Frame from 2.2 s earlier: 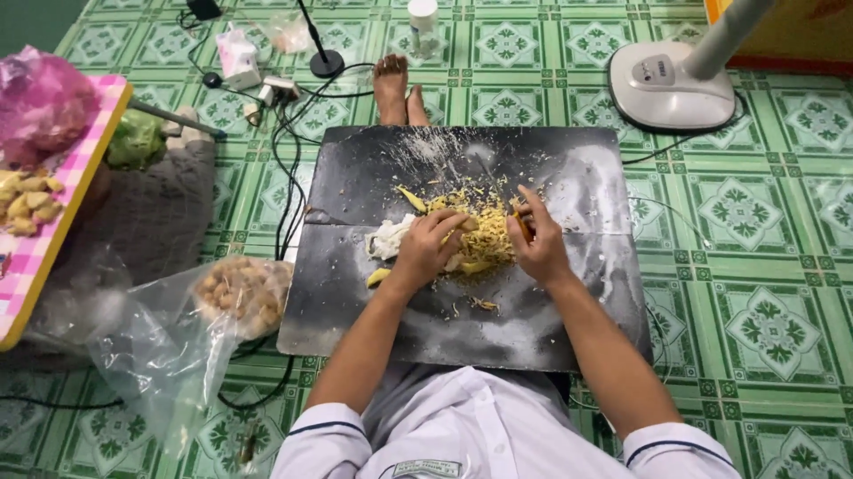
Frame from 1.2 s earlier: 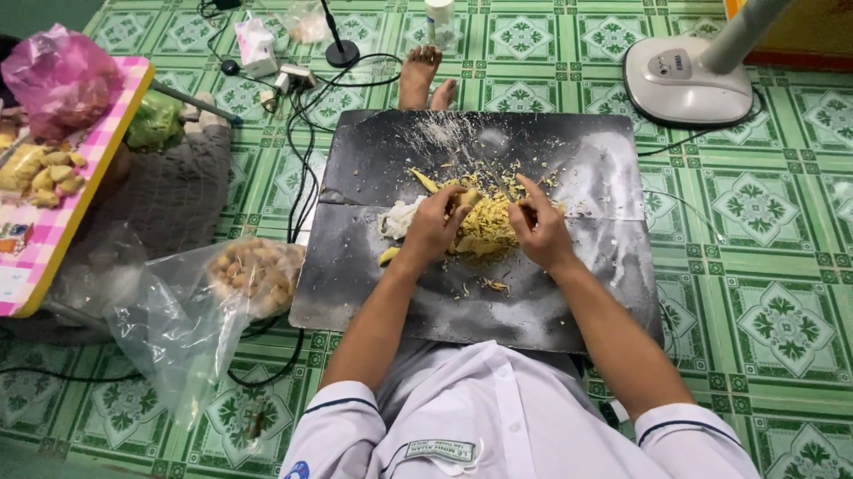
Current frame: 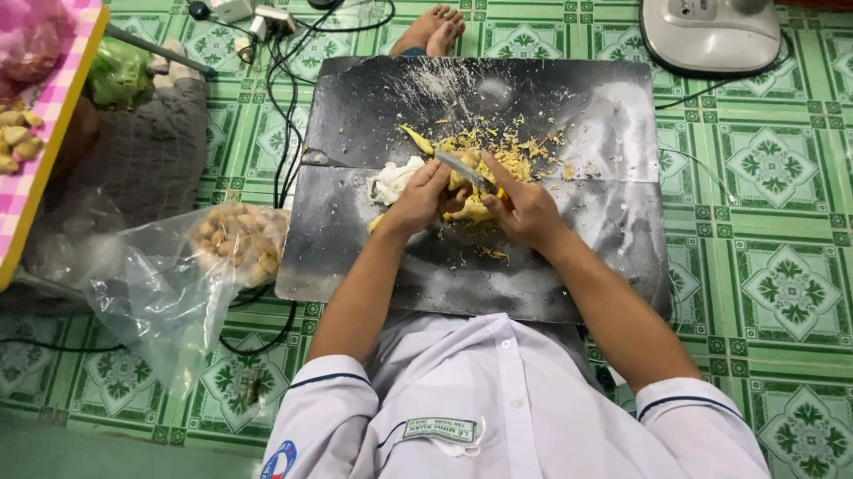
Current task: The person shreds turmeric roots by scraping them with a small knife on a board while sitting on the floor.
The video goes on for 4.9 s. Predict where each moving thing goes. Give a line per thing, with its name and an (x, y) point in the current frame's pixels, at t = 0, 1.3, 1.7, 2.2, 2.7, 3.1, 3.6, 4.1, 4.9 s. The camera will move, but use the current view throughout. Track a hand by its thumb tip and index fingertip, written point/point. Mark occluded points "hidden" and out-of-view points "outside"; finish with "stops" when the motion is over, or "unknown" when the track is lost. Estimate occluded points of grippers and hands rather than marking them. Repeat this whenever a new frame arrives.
thick turmeric root piece: (457, 178) (453, 173) (457, 175) (462, 168) (459, 166) (460, 166) (462, 160) (455, 158) (463, 157)
left hand: (445, 161)/(466, 155) (446, 158)/(459, 159) (448, 159)/(459, 164) (455, 159)/(468, 140) (452, 155)/(468, 148) (452, 156)/(467, 150) (455, 157)/(470, 136) (452, 156)/(468, 130) (460, 171)/(466, 141)
right hand: (485, 199)/(483, 153) (488, 193)/(479, 154) (487, 196)/(479, 155) (494, 190)/(488, 146) (491, 189)/(499, 136) (489, 189)/(499, 135) (489, 189)/(496, 139) (487, 189)/(494, 139) (485, 193)/(490, 141)

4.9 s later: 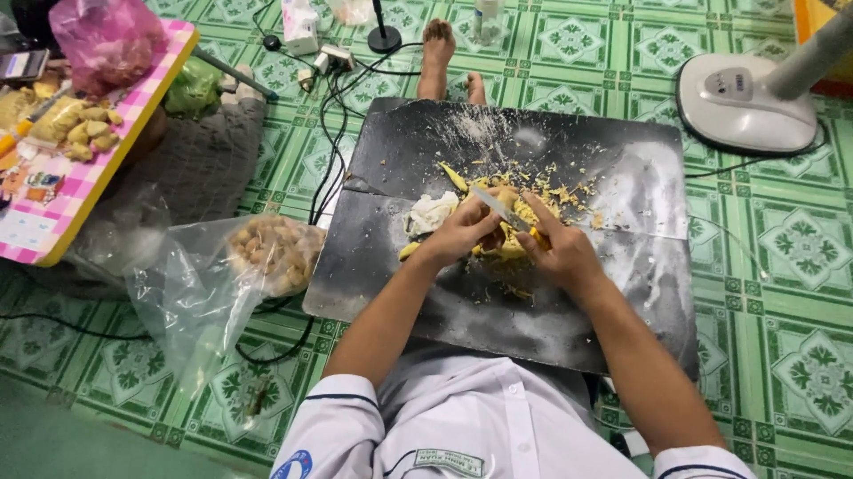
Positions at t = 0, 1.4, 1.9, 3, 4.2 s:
left hand: (496, 215)/(504, 190) (497, 213)/(509, 191) (496, 216)/(508, 208) (502, 214)/(498, 220) (491, 207)/(505, 194)

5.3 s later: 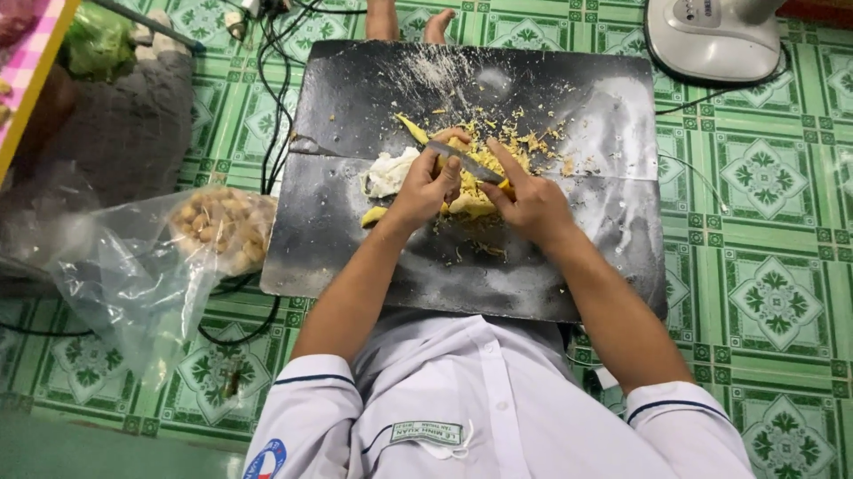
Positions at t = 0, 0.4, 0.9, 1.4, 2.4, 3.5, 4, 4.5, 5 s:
small knife with yellow handle: (485, 174) (495, 167) (495, 170) (500, 167) (489, 174) (496, 172) stops
left hand: (455, 156)/(470, 140) (449, 153)/(460, 123) (450, 159)/(466, 130) (461, 169)/(467, 127) (464, 169)/(474, 135) stops
right hand: (483, 187)/(490, 138) (491, 180)/(499, 136) (491, 182)/(499, 137) (495, 181)/(500, 136) (489, 188)/(494, 138) (497, 183)/(501, 139) (501, 175)/(501, 134) (505, 175)/(503, 134) (500, 179)/(508, 131)

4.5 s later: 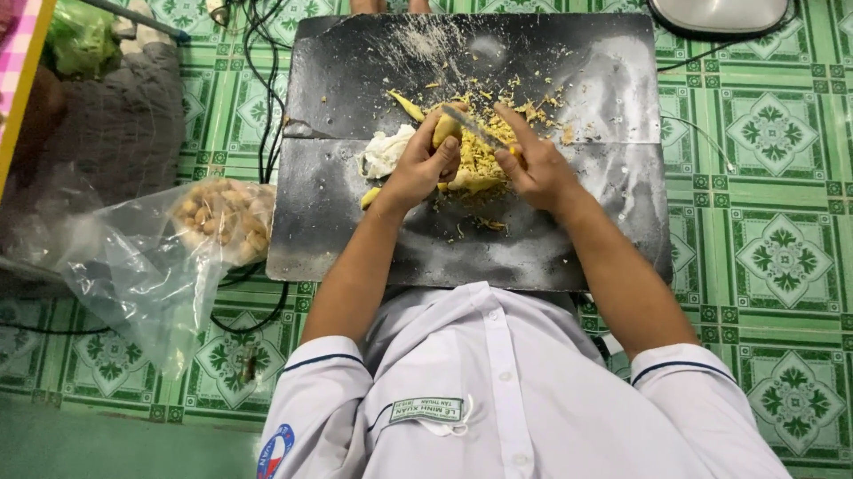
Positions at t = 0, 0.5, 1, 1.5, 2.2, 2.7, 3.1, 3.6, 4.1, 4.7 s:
left hand: (452, 135)/(466, 101) (449, 132)/(464, 103) (450, 135)/(465, 106) (455, 136)/(469, 109) (458, 140)/(472, 113) (453, 138)/(462, 104) (454, 139)/(464, 105) (461, 143)/(471, 111) (461, 144)/(473, 116) (467, 146)/(464, 112)

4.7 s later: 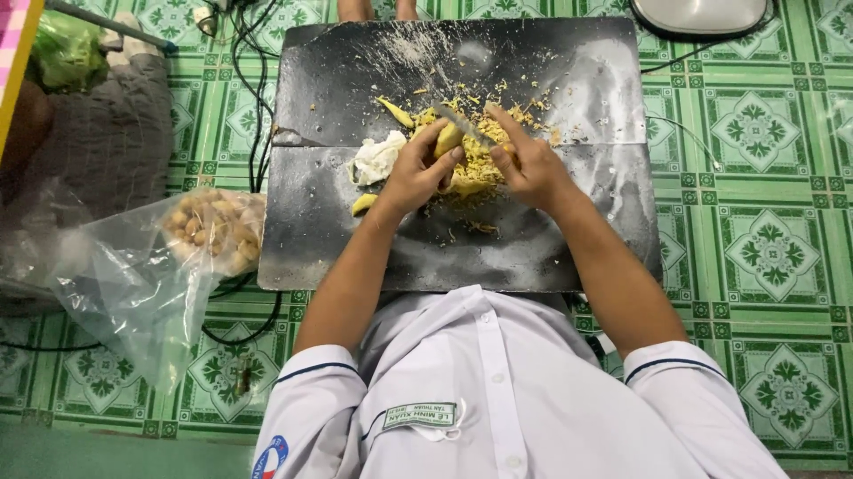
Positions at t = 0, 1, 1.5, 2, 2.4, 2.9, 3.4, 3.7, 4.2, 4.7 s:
left hand: (459, 150)/(454, 116) (443, 146)/(454, 126) (440, 147)/(455, 127) (447, 147)/(459, 139) (444, 150)/(455, 125) (447, 148)/(460, 127) (447, 146)/(461, 123) (445, 143)/(453, 122) (457, 142)/(456, 110) (460, 149)/(465, 113)
right hand: (493, 147)/(487, 105) (484, 160)/(477, 113) (485, 158)/(479, 110) (489, 153)/(486, 104) (483, 159)/(474, 116) (493, 151)/(480, 109) (499, 140)/(496, 94) (487, 144)/(501, 92) (480, 157)/(481, 107) (474, 166)/(475, 113)

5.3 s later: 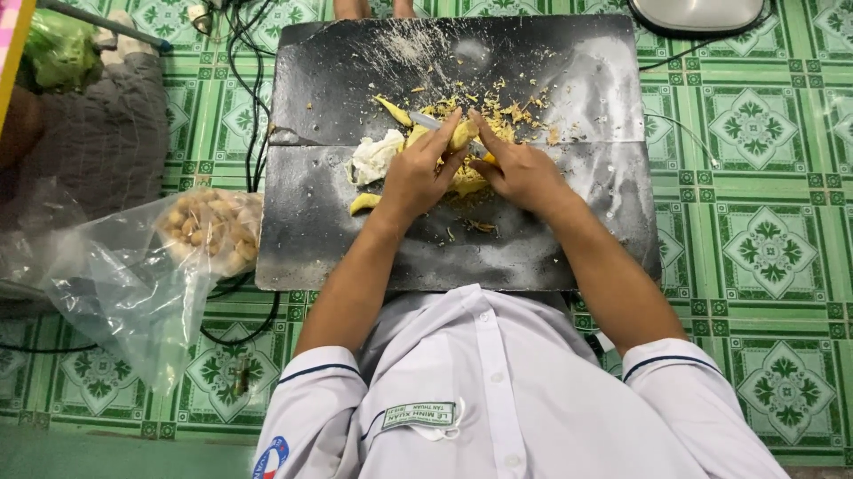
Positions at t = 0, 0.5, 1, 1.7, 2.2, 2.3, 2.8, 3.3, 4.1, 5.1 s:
small knife with yellow handle: (473, 148) (466, 153) (462, 146) (515, 136) (530, 123) (524, 125) (501, 137) (501, 134) (490, 140) (496, 136)
thick turmeric root piece: (462, 134) (457, 135) (452, 130) (401, 127) (435, 133) (448, 137) (450, 132) (449, 131) (460, 137) (433, 128)
left hand: (464, 148)/(461, 108) (464, 145)/(458, 114) (455, 142)/(445, 120) (418, 137)/(418, 124) (451, 140)/(446, 144) (460, 149)/(451, 150) (460, 139)/(449, 141) (461, 143)/(445, 142) (470, 152)/(449, 139) (445, 140)/(423, 140)
right hand: (475, 164)/(476, 111) (473, 170)/(471, 119) (475, 166)/(465, 120) (493, 151)/(514, 76) (518, 167)/(480, 111) (514, 171)/(475, 117) (495, 177)/(462, 132) (495, 178)/(462, 127) (487, 180)/(468, 151) (486, 172)/(462, 137)

